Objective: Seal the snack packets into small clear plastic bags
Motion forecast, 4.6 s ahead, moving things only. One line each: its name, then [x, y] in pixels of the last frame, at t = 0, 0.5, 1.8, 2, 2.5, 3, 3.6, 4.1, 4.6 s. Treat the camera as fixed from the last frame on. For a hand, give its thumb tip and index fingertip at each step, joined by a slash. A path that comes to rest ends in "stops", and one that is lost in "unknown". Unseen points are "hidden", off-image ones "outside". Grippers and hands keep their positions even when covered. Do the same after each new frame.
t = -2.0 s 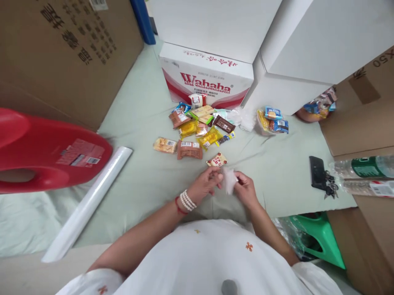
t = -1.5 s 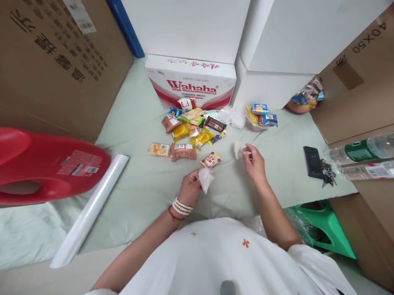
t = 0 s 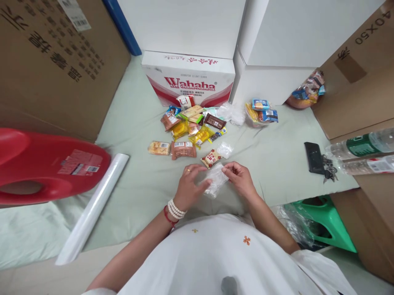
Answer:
clear plastic bag: [216, 179] [219, 175] [227, 177] [225, 177] [215, 180] [217, 183] [212, 190] [206, 188] [216, 189]
left hand: [207, 176]/[207, 172] [202, 170]/[202, 173] [223, 168]/[219, 175] [216, 170]/[212, 178] [197, 183]/[196, 189] [203, 161]/[204, 167] [192, 171]/[193, 180] [183, 174]/[184, 181] [213, 173]/[206, 163]
right hand: [222, 168]/[224, 171] [235, 167]/[236, 171] [240, 182]/[237, 183] [248, 179]/[241, 181] [229, 167]/[229, 170] [233, 180]/[232, 184] [231, 160]/[230, 165] [219, 163]/[219, 164] [220, 164]/[223, 166]

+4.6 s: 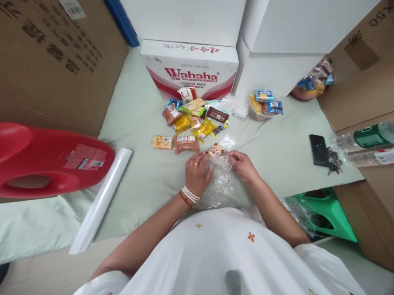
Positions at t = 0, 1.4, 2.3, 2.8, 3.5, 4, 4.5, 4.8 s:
clear plastic bag: [220, 182] [221, 182] [219, 178] [218, 178] [214, 176] [213, 172] [220, 175] [226, 175]
left hand: [217, 166]/[210, 157] [221, 173]/[221, 177] [220, 169]/[217, 173] [199, 178]/[197, 181] [208, 181]/[205, 176] [197, 162]/[200, 171] [176, 171]/[175, 174] [212, 176]/[208, 163]
right hand: [224, 158]/[227, 159] [234, 178]/[232, 180] [226, 168]/[227, 168] [234, 176]/[232, 173] [218, 170]/[215, 169] [221, 162]/[221, 165] [243, 168]/[247, 174] [241, 172]/[242, 178]

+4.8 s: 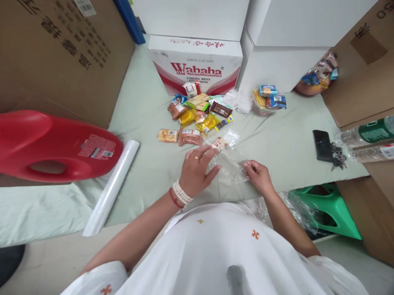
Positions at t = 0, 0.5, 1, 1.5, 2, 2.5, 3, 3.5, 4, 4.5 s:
clear plastic bag: [229, 168] [222, 175] [226, 183] [225, 183] [225, 182] [222, 183] [217, 190] [216, 172] [213, 169] [220, 170]
small folded clear plastic bag: [231, 138] [231, 138] [231, 138] [231, 138] [223, 132] stops
brown snack packet with barcode: [191, 137] [191, 137] [191, 137] [191, 137] [191, 137] [210, 139] [217, 175] stops
left hand: [216, 166]/[212, 154] [192, 183]/[189, 182] [213, 172]/[216, 161] [207, 179]/[205, 163] [203, 178]/[201, 163] [202, 176]/[199, 161] [189, 194]/[196, 178] [187, 175]/[189, 179] [187, 165]/[186, 155] [201, 169]/[208, 164]
right hand: [244, 164]/[245, 170] [249, 180]/[247, 184] [241, 155]/[240, 155] [246, 150]/[244, 147] [217, 130]/[216, 125] [206, 149]/[204, 132] [231, 208]/[225, 189] [245, 179]/[244, 186] [236, 160]/[233, 153] [216, 153]/[215, 155]

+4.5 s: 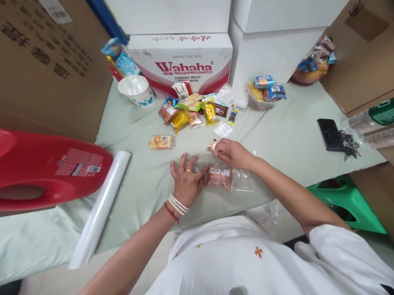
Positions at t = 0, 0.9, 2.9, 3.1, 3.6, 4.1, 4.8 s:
clear plastic bag: [222, 174] [221, 180] [271, 84] [274, 83] [275, 79] stops
brown snack packet with barcode: [219, 178] [221, 180] [270, 85] [273, 84] [275, 79] stops
white paper bowl with blue pattern: [136, 91] [136, 91] [136, 91] [136, 91] [136, 91] [139, 89] [216, 167]
bunch of folded plastic bags: [134, 85] [134, 85] [134, 85] [134, 85] [134, 85] [139, 86] [202, 78]
left hand: [201, 174]/[208, 168] [215, 194]/[224, 184] [183, 196]/[186, 190] [179, 195]/[182, 188] [136, 123]/[135, 120] [150, 111]/[154, 113] [201, 175]/[212, 168]
right hand: [216, 155]/[215, 157] [232, 203]/[219, 190] [276, 76]/[279, 77] [273, 75]/[278, 73] [291, 112]/[287, 114] unknown

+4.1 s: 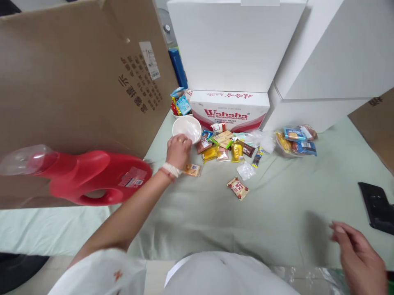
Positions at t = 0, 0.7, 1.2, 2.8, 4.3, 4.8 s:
white paper bowl with blue pattern: [187, 129] [233, 209] [233, 206] [241, 206] [353, 118] [353, 118]
bunch of folded plastic bags: [188, 129] [234, 127] [270, 126] [265, 131] stops
left hand: [189, 146]/[191, 146] [219, 216]/[230, 213] [221, 222]/[236, 222] [232, 225]/[244, 231] unknown

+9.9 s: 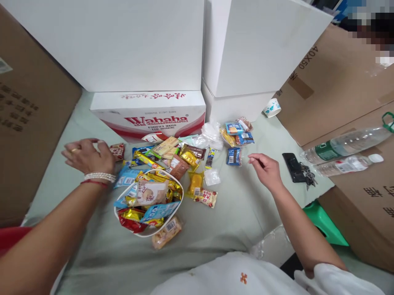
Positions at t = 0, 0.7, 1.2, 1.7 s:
clear plastic bag: [245, 125] [245, 125] [245, 125] [260, 128]
brown snack packet with barcode: [245, 125] [245, 125] [245, 125] [260, 128]
bunch of folded plastic bags: [211, 132] [211, 132] [211, 132] [219, 134]
clear bowl of blue and yellow snacks: [236, 134] [236, 134] [236, 134] [256, 140]
right hand: [252, 158]/[247, 157] [218, 135]/[214, 135] [244, 148]/[242, 146] [264, 153]/[263, 154]

